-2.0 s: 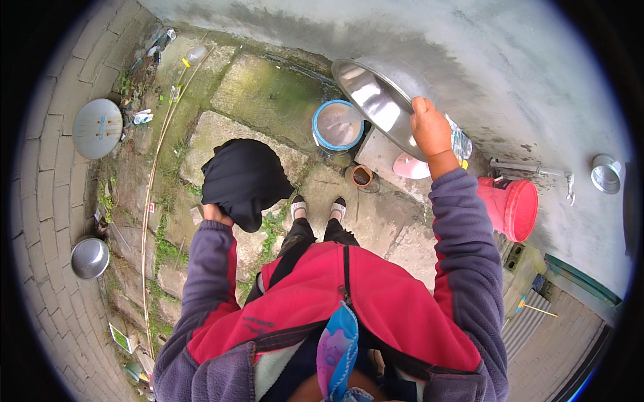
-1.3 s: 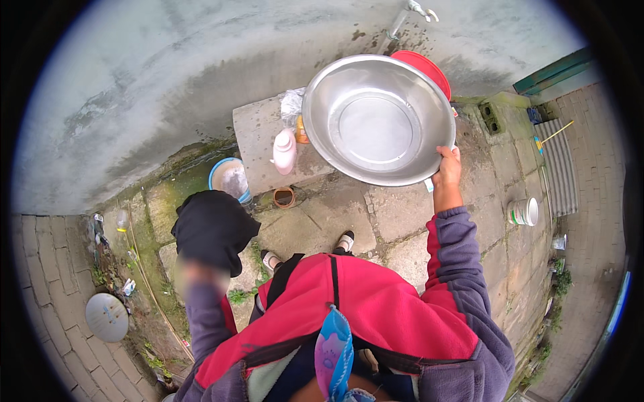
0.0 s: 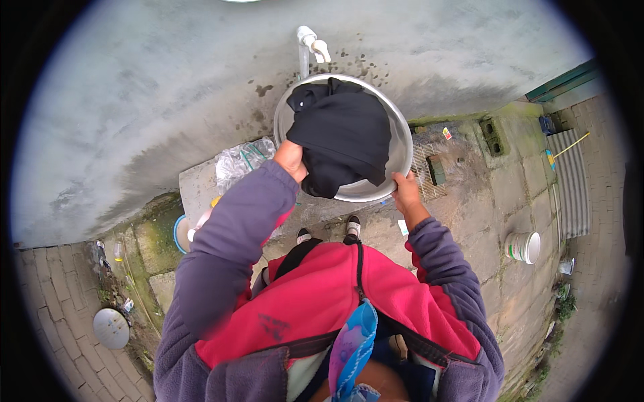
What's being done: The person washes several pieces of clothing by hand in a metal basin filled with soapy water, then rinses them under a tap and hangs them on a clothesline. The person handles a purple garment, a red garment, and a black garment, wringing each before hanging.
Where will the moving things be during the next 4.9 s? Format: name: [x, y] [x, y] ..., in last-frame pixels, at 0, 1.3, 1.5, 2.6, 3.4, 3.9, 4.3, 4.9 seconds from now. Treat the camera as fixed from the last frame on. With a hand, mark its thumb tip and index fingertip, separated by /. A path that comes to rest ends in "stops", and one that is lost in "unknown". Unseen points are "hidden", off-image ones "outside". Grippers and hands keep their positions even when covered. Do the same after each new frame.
large steel basin: [347, 138] [323, 148] [326, 147] [327, 145] [337, 140] [330, 141] stops
black garment: [339, 136] [329, 147] stops
left hand: [307, 120]/[322, 118] [271, 179]/[267, 171] [277, 175]/[273, 166] [313, 184]/[304, 164] [334, 210]/[329, 190] [331, 202]/[321, 186] stops
right hand: [392, 170]/[394, 167] [382, 144]/[376, 145] [389, 141]/[383, 135] [336, 51]/[328, 34] [400, 135]/[409, 114] [393, 137]/[401, 114] stops

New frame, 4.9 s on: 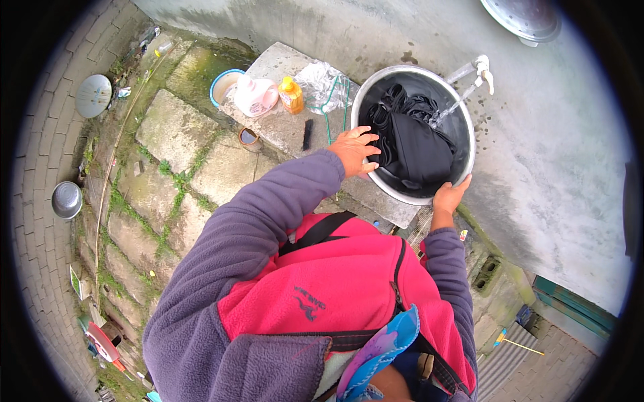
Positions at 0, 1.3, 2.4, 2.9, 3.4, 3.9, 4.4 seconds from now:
black garment: [411, 139] [411, 139] [411, 139] [411, 139] [411, 139] [410, 135] [448, 135]
left hand: [373, 167]/[377, 151] [373, 168]/[377, 153] [368, 167]/[376, 153] [368, 167]/[376, 153] [368, 168]/[375, 152] [388, 128]/[416, 107] [404, 110]/[406, 106]
right hand: [450, 182]/[472, 175] [449, 184]/[471, 176] [448, 185]/[470, 177] [447, 185]/[470, 177] [447, 184]/[470, 177] [407, 161]/[432, 133] [499, 155]/[518, 141]

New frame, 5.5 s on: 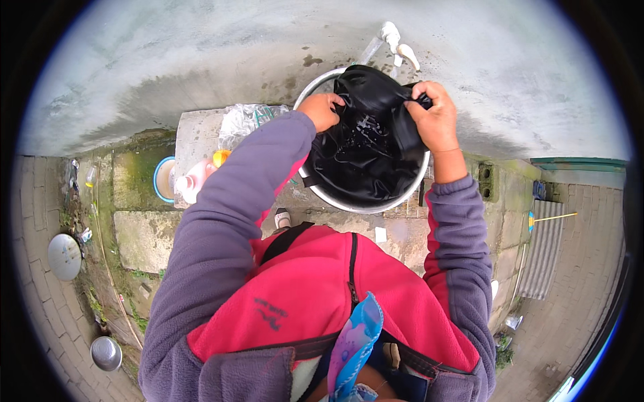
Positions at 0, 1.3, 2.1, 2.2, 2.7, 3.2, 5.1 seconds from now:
black garment: [369, 131] [369, 136] [374, 131] [364, 139] [368, 141] [363, 140] [371, 146]
left hand: [333, 119]/[339, 104] [336, 137]/[333, 111] [341, 137]/[337, 117] [325, 135]/[315, 111] [351, 109]/[348, 94] [345, 136]/[333, 96] [356, 135]/[368, 119]
right hand: [411, 104]/[417, 98] [409, 152]/[409, 132] [406, 132]/[401, 113] [398, 143]/[392, 114] [398, 130]/[402, 119] [387, 136]/[398, 101] [394, 122]/[388, 115]

